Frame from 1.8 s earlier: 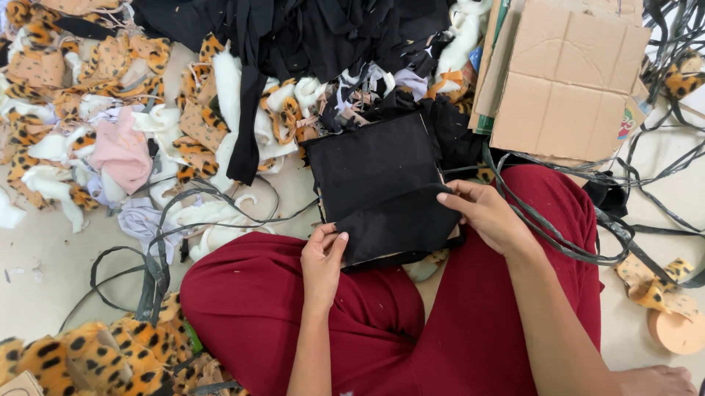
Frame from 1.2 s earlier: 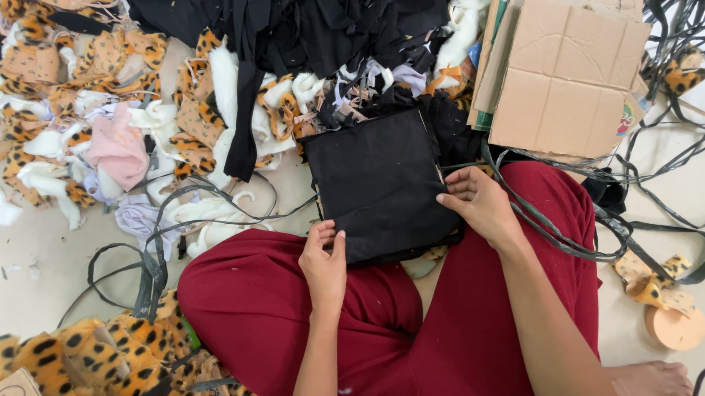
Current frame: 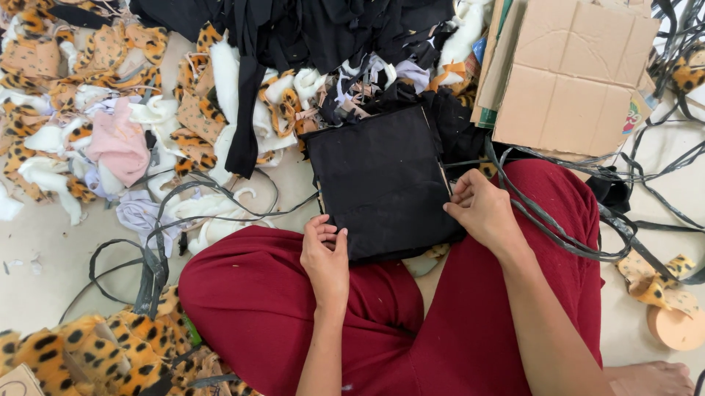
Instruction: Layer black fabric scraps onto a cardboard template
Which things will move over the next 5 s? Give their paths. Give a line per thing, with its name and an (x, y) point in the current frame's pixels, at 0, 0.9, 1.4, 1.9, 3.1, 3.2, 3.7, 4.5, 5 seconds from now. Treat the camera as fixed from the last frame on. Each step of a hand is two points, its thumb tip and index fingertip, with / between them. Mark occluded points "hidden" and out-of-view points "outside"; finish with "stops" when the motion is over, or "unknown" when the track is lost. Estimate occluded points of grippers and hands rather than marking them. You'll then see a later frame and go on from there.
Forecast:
creased brown cardboard square: (573, 76) (573, 76) (573, 76) (573, 76) (573, 82) (578, 82) (518, 77) (394, 196) (394, 193)
left hand: (342, 231)/(327, 218) (347, 230)/(330, 205) (360, 220)/(346, 193) (376, 183)/(361, 153) (538, 113)/(536, 85) (537, 107)/(537, 80) (470, 185)/(462, 173) (415, 259)/(418, 262) (375, 206)/(369, 183)
right hand: (448, 211)/(456, 197) (440, 177)/(444, 164) (427, 186)/(429, 168) (381, 180)/(382, 145) (596, 137)/(627, 130) (619, 140)/(632, 131) (671, 65)/(669, 27) (424, 119)/(402, 116) (443, 141)/(444, 117)

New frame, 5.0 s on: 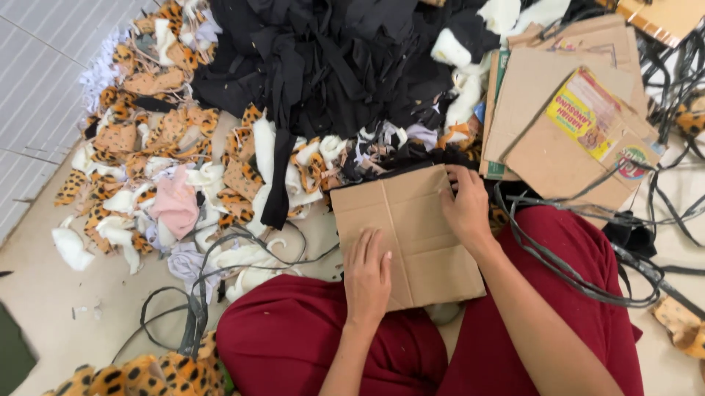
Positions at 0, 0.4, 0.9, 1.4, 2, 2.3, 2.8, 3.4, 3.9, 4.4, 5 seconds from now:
tapered black fabric scrap: hidden hidden hidden hidden hidden hidden hidden hidden (342, 34) outside (359, 190)
left hand: (386, 253)/(380, 231) (402, 245)/(391, 216) (396, 227)/(387, 196) (382, 221)/(381, 202) (342, 167)/(354, 162) (336, 167)/(350, 161) (332, 165)/(345, 161) (333, 167)/(345, 160) (330, 168)/(344, 160) (329, 168)/(343, 159) (334, 190)/(360, 177)
right hand: (447, 191)/(446, 171) (444, 183)/(442, 164) (395, 210)/(395, 182) (396, 210)/(395, 182) (358, 42)/(403, 16) (333, 80)/(307, 41) (333, 127)/(305, 121) (322, 67)/(320, 40) (365, 13)/(366, 13) outside (361, 187)/(357, 181)

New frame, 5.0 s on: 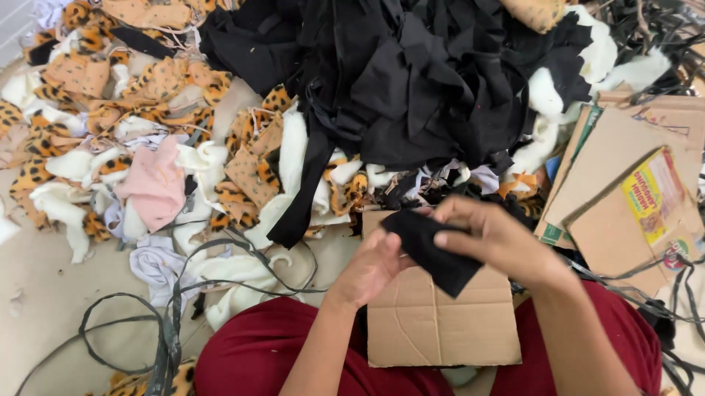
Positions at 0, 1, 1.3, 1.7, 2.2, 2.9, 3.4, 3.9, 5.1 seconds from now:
tapered black fabric scrap: (433, 249) (442, 224) stops
triangular black fabric scrap with tail: hidden hidden hidden hidden hidden hidden hidden (446, 84) (466, 272)
left hand: (393, 236)/(419, 220) (373, 213)/(368, 201) (370, 212)/(364, 199) (368, 212)/(362, 199) (367, 212)/(360, 197) (364, 212)/(361, 204) (360, 212)/(371, 207) (389, 212)/(397, 205) (424, 285)/(424, 280)
right hand: (433, 244)/(427, 233) (488, 210)/(493, 198) (490, 207)/(495, 199) (491, 208)/(498, 198) (493, 208)/(503, 195) (492, 207)/(503, 195) (492, 196)/(496, 186) (439, 110)/(440, 106) (491, 264)/(488, 252)

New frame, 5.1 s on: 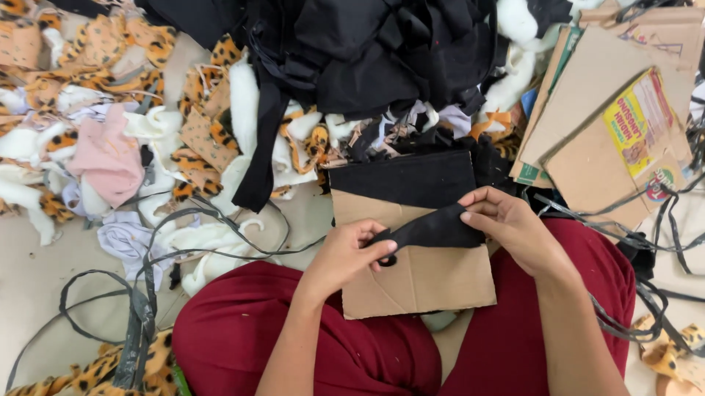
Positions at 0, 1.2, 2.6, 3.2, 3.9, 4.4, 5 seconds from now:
triangular black fabric scrap with tail: (436, 229) (413, 225) (374, 215) (372, 213) (375, 215) (368, 210) (374, 207)
left hand: (392, 245)/(394, 240) (422, 240)/(396, 242) (359, 219)/(356, 214) (335, 207)/(330, 205) (338, 210)/(331, 210) (405, 224)/(409, 202) (427, 243)/(426, 204)
right hand: (464, 218)/(461, 206) (439, 237)/(440, 210) (433, 212)/(426, 205) (423, 210)/(419, 194) (432, 214)/(431, 193) (450, 209)/(447, 184) (442, 214)/(443, 208)

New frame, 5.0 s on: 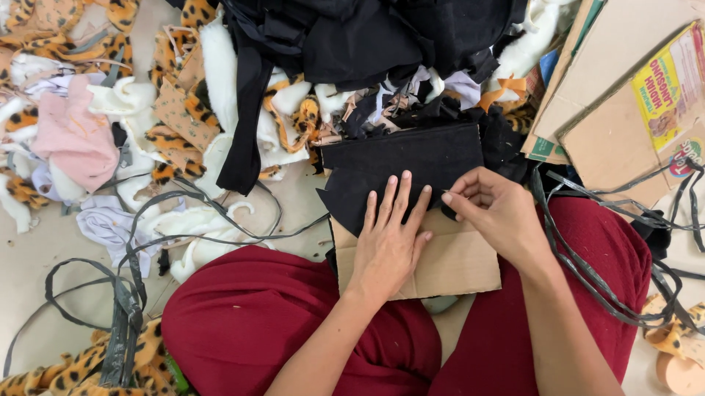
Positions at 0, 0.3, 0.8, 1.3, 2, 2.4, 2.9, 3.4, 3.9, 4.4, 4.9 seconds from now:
triangular black fabric scrap with tail: (372, 198) (373, 197) (374, 198) (373, 198) (388, 219) stops
long jagged black fabric scrap: hidden hidden hidden hidden (350, 49) (341, 58) (374, 65) (390, 177) (400, 200) (566, 329) (458, 235)
left hand: (431, 231)/(430, 188) (437, 236)/(428, 188) (443, 242)/(425, 186) (445, 246)/(424, 187) (397, 184)/(377, 128) (346, 159)/(342, 111) (335, 154)/(372, 116) (375, 174)/(386, 134) (328, 182)/(334, 153) (413, 289)/(367, 229) (457, 343)/(448, 361)
right hand: (448, 199)/(449, 193) (462, 202)/(459, 184) (447, 201)/(444, 180) (460, 203)/(462, 194) (397, 75)/(393, 47) (383, 59)/(379, 53) (412, 103)/(414, 94) (409, 217)/(418, 187) (450, 220)/(460, 178) (628, 319)/(596, 312) (449, 203)/(458, 191)

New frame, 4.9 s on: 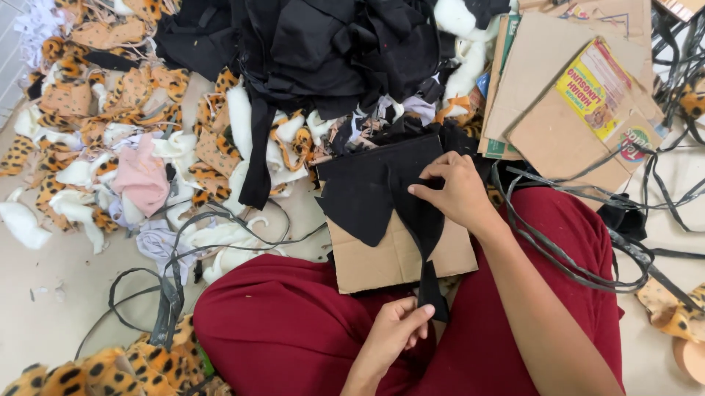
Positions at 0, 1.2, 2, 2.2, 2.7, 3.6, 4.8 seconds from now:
long jagged black fabric scrap: (421, 215) (424, 216) (409, 228) (414, 212) (415, 204) (420, 207) (403, 202)
left hand: (432, 307)/(425, 323) (380, 288)/(384, 287) (334, 256)/(336, 275) (339, 227)/(343, 239) (352, 212)/(336, 196) (470, 258)/(466, 245) (328, 215)/(324, 222)
right hand: (412, 191)/(420, 182) (451, 196)/(446, 183) (452, 205)/(450, 205) (457, 186)/(454, 182) (453, 172)/(457, 167) (453, 179)/(455, 171) (384, 213)/(376, 196)

